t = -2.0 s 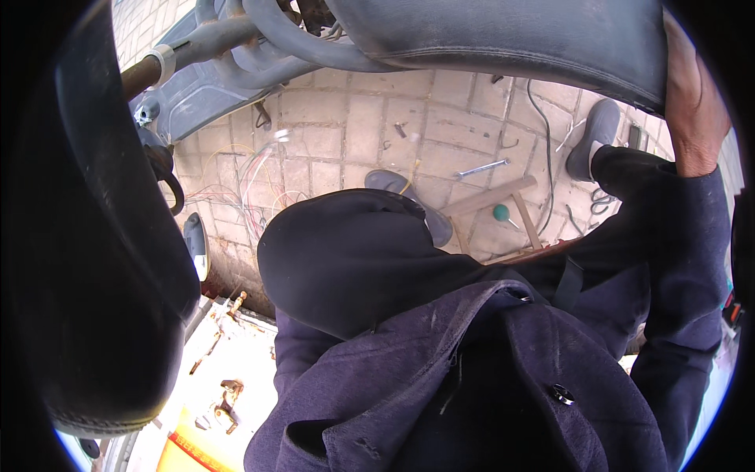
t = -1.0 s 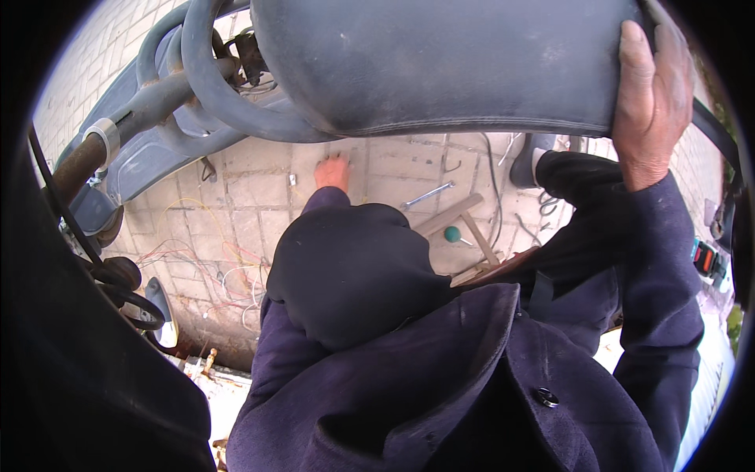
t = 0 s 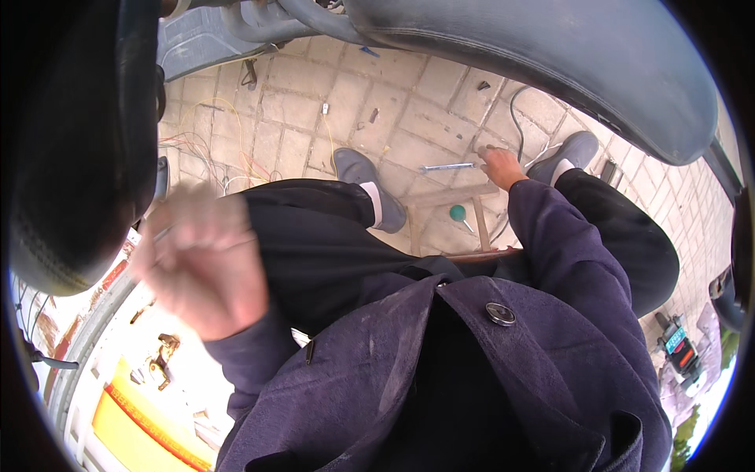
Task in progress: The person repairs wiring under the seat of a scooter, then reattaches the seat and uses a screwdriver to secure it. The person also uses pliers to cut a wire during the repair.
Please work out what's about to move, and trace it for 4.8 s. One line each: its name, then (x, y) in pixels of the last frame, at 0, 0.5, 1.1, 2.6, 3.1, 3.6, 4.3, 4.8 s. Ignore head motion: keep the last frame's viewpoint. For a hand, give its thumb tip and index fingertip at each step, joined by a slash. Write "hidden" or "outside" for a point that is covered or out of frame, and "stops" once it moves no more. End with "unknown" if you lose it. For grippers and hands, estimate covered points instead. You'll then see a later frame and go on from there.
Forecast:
small rusty screw: (162, 234) (371, 116) hidden hidden hidden hidden hidden hidden
left hand: (149, 231)/(168, 235) (349, 105)/(365, 110) (494, 66)/(485, 65) unknown
right hand: (483, 170)/(480, 158) (485, 157)/(489, 143) (671, 295)/(673, 272) (536, 246)/(538, 250) (539, 217)/(537, 215) (597, 205)/(595, 202) (624, 211)/(623, 205) (610, 219)/(609, 213)

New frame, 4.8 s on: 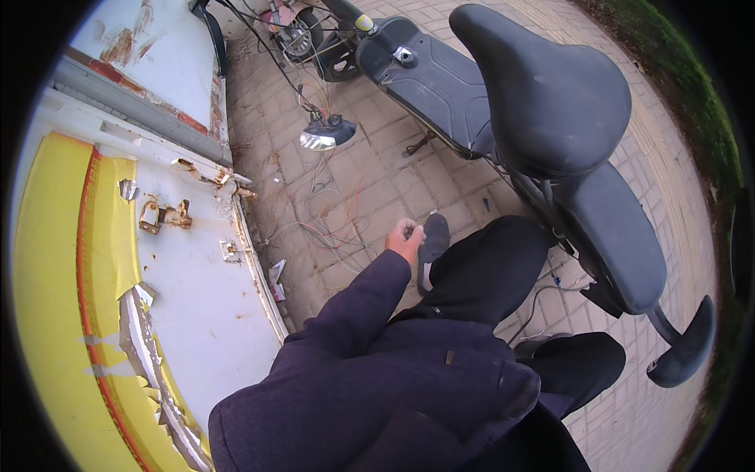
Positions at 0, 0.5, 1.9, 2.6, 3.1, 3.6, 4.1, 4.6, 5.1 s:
screwdriver with round green handle: (465, 355) (465, 355) (465, 355) hidden hidden (629, 439) (604, 353) (596, 355) (591, 347)
left hand: (419, 229)/(417, 230) (613, 230)/(612, 228) (660, 189)/(654, 166) (658, 212)/(654, 202) (659, 233)/(656, 229) (620, 327)/(614, 331) (581, 294)/(583, 302) (586, 278)/(583, 284) (583, 286)/(581, 291)
right hand: (559, 402)/(559, 400) (526, 417)/(525, 415) (434, 375)/(429, 373) (431, 354)/(428, 353) (484, 406)/(483, 408) (607, 429)/(609, 430) (597, 328)/(590, 324) (573, 336)/(571, 320) (570, 331)/(570, 311)

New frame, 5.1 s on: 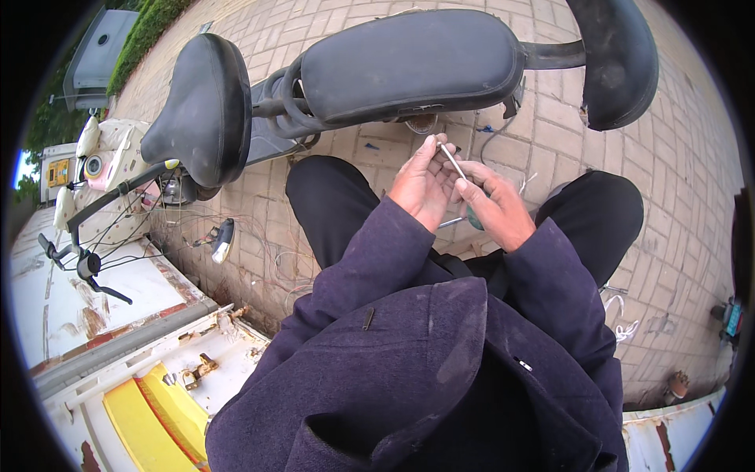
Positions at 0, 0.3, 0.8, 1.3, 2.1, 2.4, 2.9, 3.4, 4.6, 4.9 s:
screwdriver with round green handle: (467, 189) (467, 190) (477, 199) (493, 183) (491, 173) (486, 169) (530, 159) (721, 173) (606, 40) (605, 66)
small rusty screw: (440, 143) (439, 143) (445, 145) (447, 147) (441, 145) (433, 138) (472, 108) hidden (594, 6) (591, 45)
left hand: (428, 138)/(440, 140) (427, 139)/(440, 140) (435, 142)/(445, 142) (439, 144)/(445, 142) (433, 145)/(436, 139) (426, 136)/(431, 130) (471, 123)/(488, 96) (421, 16)/(394, 6) (426, 32)/(409, 31) (438, 29)/(424, 41)
right hand: (461, 186)/(449, 168) (464, 184)/(451, 170) (467, 174)/(450, 175) (510, 144)/(492, 161) (524, 144)/(493, 157) (506, 154)/(488, 154) (551, 173)/(527, 142) (735, 211)/(711, 138) (626, 57)/(607, 47) (621, 79)/(605, 73)

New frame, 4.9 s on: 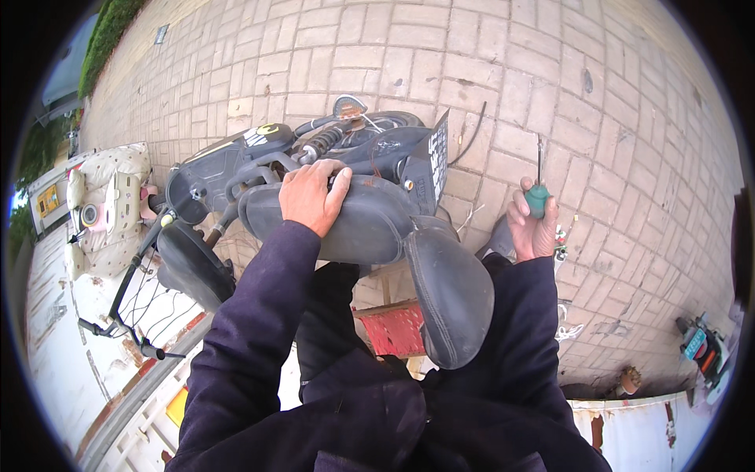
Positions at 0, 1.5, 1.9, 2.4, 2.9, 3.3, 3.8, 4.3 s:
screwdriver with round green handle: (538, 189) (431, 16) outside (380, 31) (369, 103) (375, 138) (388, 154) (396, 178)
small rusty screw: (540, 143) (376, 43) (340, 27) (367, 80) (363, 148) (379, 186) (378, 200) (376, 216)
left hand: (347, 174)/(340, 172) (357, 167)/(348, 172) (429, 118)/(420, 154) (460, 131)/(445, 153) (400, 116)/(387, 132) (379, 156)/(387, 164) (382, 168)/(373, 179) (382, 136)/(410, 184)
right hand: (555, 202)/(543, 181) outside/(434, 20) outside (371, 21)/(381, 34) (362, 95)/(369, 107) (373, 120)/(375, 143) (414, 143)/(382, 163) (420, 160)/(388, 178)

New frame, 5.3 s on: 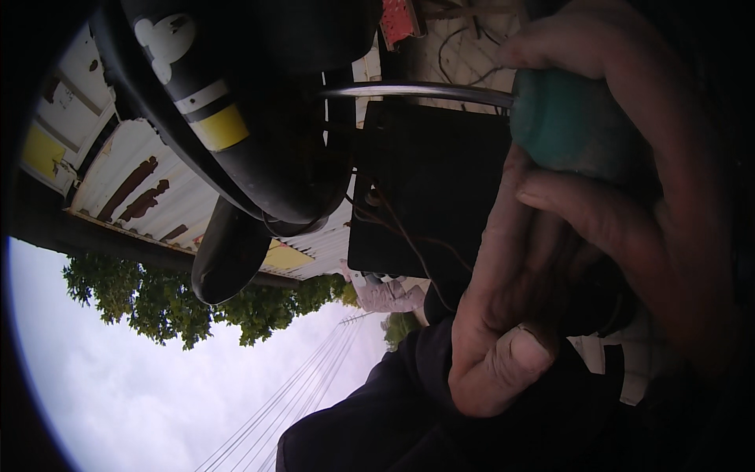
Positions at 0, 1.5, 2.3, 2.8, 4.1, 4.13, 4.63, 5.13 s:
screwdriver with round green handle: (521, 111) (526, 111) (526, 82) (535, 67) (527, 72) (528, 71) (529, 62) (513, 55)
left hand: (515, 383)/(509, 145) (536, 355)/(492, 156) (489, 432)/(532, 216) (303, 264)/(276, 230) (264, 166)/(223, 117) (264, 165)/(223, 116) (297, 165)/(240, 116) (299, 166)/(233, 126)
right hand: (507, 216)/(518, 100) (541, 188)/(529, 70) (550, 163)/(518, 15) (546, 123)/(551, 22) (579, 106)/(531, 25) (585, 104)/(531, 23) (551, 81)/(526, 57) (565, 39)/(509, 19)

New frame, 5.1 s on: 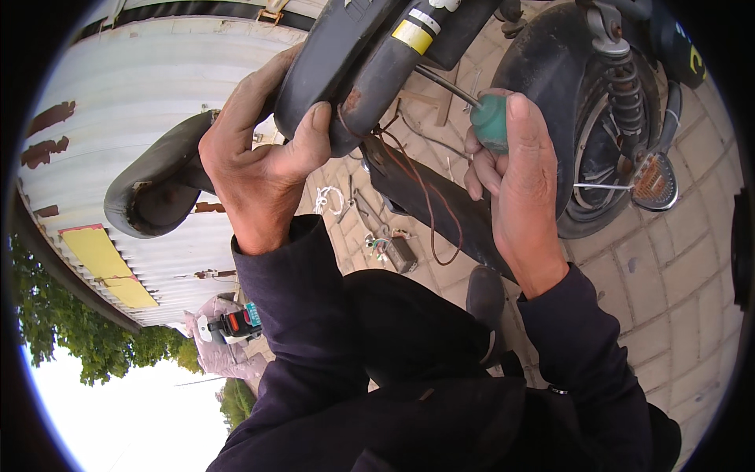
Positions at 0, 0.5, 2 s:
right hand: (519, 104)/(480, 94) (524, 99)/(467, 123) (535, 107)/(481, 117)

